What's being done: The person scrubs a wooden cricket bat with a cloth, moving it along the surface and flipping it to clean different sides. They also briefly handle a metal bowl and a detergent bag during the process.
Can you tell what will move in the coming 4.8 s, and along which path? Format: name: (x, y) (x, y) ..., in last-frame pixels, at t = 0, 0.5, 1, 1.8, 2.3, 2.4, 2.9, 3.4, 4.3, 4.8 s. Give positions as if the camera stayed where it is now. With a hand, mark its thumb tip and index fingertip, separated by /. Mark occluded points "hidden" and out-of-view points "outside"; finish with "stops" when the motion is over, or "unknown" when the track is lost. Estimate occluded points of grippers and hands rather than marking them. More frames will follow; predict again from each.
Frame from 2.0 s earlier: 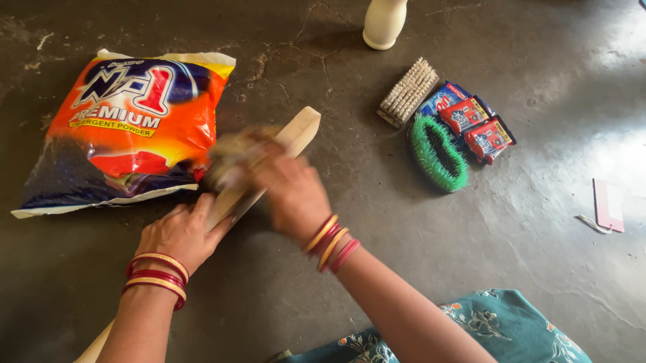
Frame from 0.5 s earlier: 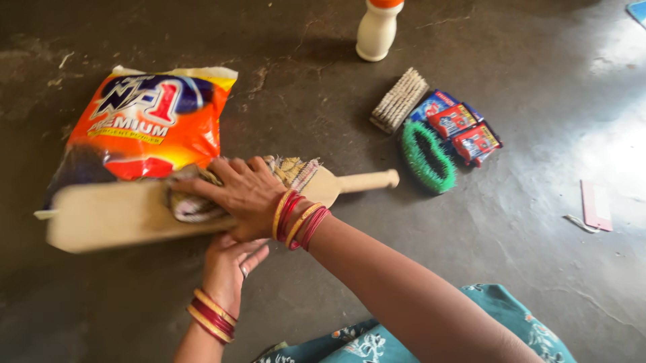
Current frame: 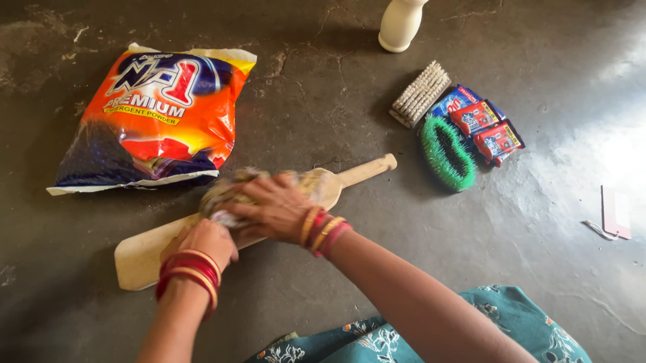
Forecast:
wooden bat: (242, 230) (183, 253) (248, 224) (224, 238) (230, 237) (226, 235) (228, 236) (251, 215) (252, 214) (230, 234)
striped beige cloth: (252, 196) (261, 185) (321, 116) (266, 194) (271, 170) (266, 198) (261, 185) (319, 107) (288, 157) (265, 197)
left hand: (224, 246)/(230, 255) (262, 243)/(234, 204) (266, 243)/(235, 195) (268, 230)/(226, 197) (276, 228)/(228, 194) (273, 228)/(234, 193) (276, 233)/(232, 198) (276, 228)/(231, 192) stops
right hand: (249, 229)/(223, 204) (256, 222)/(248, 188) (316, 146)/(311, 117) (271, 225)/(242, 200) (282, 199)/(252, 182) (284, 225)/(251, 206) (279, 217)/(255, 190) (328, 137)/(317, 110) (313, 196)/(288, 172) (284, 222)/(260, 205)

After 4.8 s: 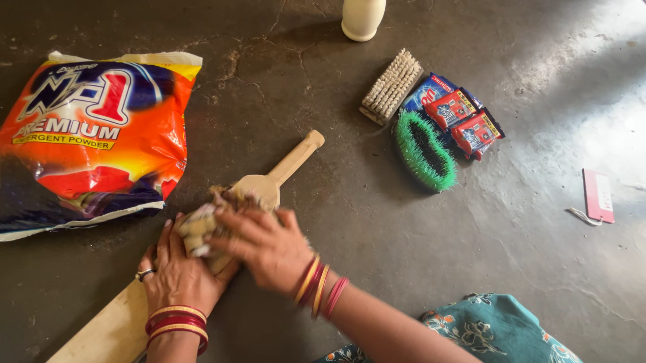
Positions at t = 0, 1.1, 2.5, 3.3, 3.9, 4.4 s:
wooden bat: (187, 267) (181, 269) (180, 281) (167, 288) (180, 275) (198, 252)
striped beige cloth: (222, 224) (214, 200) (274, 160) (236, 144) (285, 120) (298, 141)
left hand: (242, 257)/(186, 216) (242, 252)/(185, 222) (235, 248)/(213, 239) (218, 241)/(188, 237) (224, 240)/(193, 244) (222, 239)/(188, 245)
right hand: (247, 250)/(216, 235) (248, 240)/(212, 217) (292, 176)/(267, 153) (254, 162)/(236, 137) (302, 149)/(283, 112) (316, 168)/(293, 130)

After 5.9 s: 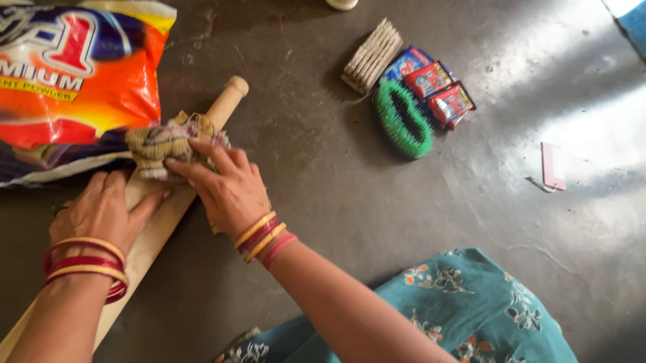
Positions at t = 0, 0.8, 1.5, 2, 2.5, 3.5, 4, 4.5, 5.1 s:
wooden bat: (146, 234) (107, 256) (113, 250) (114, 244) (113, 243) (107, 225) (103, 222) (99, 221) (109, 222)
striped beige cloth: (177, 147) (201, 150) (189, 154) (182, 158) (187, 139) (158, 116) (178, 85) (190, 74) (151, 134)
left hand: (162, 196)/(122, 178) (213, 210)/(162, 154) (217, 208)/(174, 160) (218, 206)/(177, 160) (218, 208)/(165, 149) (195, 190)/(141, 122) (203, 177)/(141, 119) (199, 176)/(140, 119) (205, 183)/(171, 152)
right hand: (199, 179)/(172, 158) (199, 175)/(198, 160) (212, 192)/(184, 166) (203, 189)/(174, 151) (205, 182)/(174, 148) (169, 136)/(150, 103) (191, 107)/(172, 75) (216, 105)/(186, 68) (190, 170)/(144, 145)

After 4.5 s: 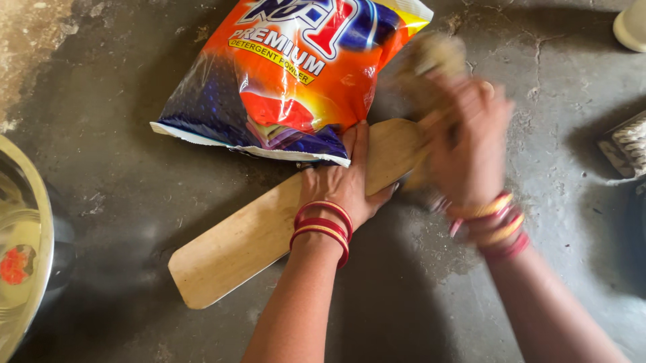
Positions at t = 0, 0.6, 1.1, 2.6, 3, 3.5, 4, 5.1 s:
wooden bat: (295, 205) (295, 206) (299, 215) (315, 238) (307, 235) (309, 240) (310, 242) (307, 237)
striped beige cloth: (432, 89) (374, 142) (408, 119) (526, 156) (496, 161) (450, 184) (418, 191) (413, 210)
left hand: (388, 191)/(357, 122) (387, 198)/(362, 156) (391, 195)/(361, 126) (399, 245)/(389, 172) (391, 244)/(384, 173) (395, 242)/(386, 173) (398, 245)/(383, 177) (392, 246)/(385, 190)
right hand: (441, 126)/(434, 83) (391, 185)/(368, 153) (418, 138)/(406, 125) (516, 192)/(528, 148) (494, 194)/(486, 156) (467, 226)/(446, 191) (433, 238)/(413, 197) (433, 251)/(414, 211)

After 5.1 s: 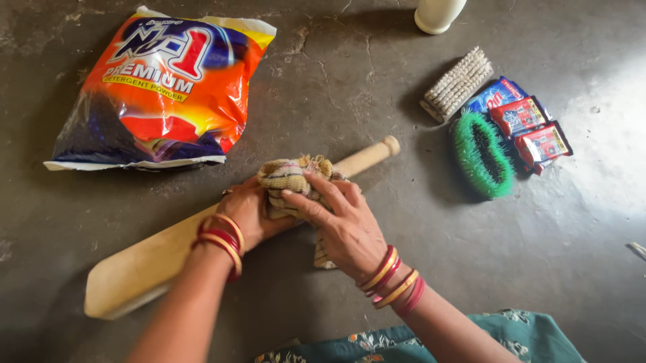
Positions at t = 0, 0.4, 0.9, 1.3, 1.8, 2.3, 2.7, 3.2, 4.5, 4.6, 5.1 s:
wooden bat: (222, 232) (233, 225) (243, 217) (239, 213) (232, 214) (220, 216) (215, 212) (229, 198) (230, 237) (236, 231) (241, 223)
striped beige cloth: (298, 186) (305, 168) (413, 122) (379, 137) (349, 144) (349, 140) (363, 136) (352, 156) (377, 144) (326, 166) (339, 137)
left hand: (299, 221)/(288, 176) (287, 217)/(273, 195) (291, 208)/(267, 189) (294, 205)/(270, 187) (290, 204)/(265, 182) (285, 199)/(269, 163) (298, 221)/(278, 145) (300, 204)/(288, 162) (292, 212)/(298, 173) (302, 208)/(299, 177) (300, 200)/(296, 170)
right hand: (326, 216)/(294, 186) (314, 210)/(298, 170) (422, 143)/(417, 106) (390, 160)/(366, 128) (366, 171)/(347, 132) (372, 169)/(341, 134) (383, 163)/(375, 112) (370, 192)/(342, 156) (385, 172)/(364, 134) (338, 197)/(316, 166) (353, 181)/(334, 145)

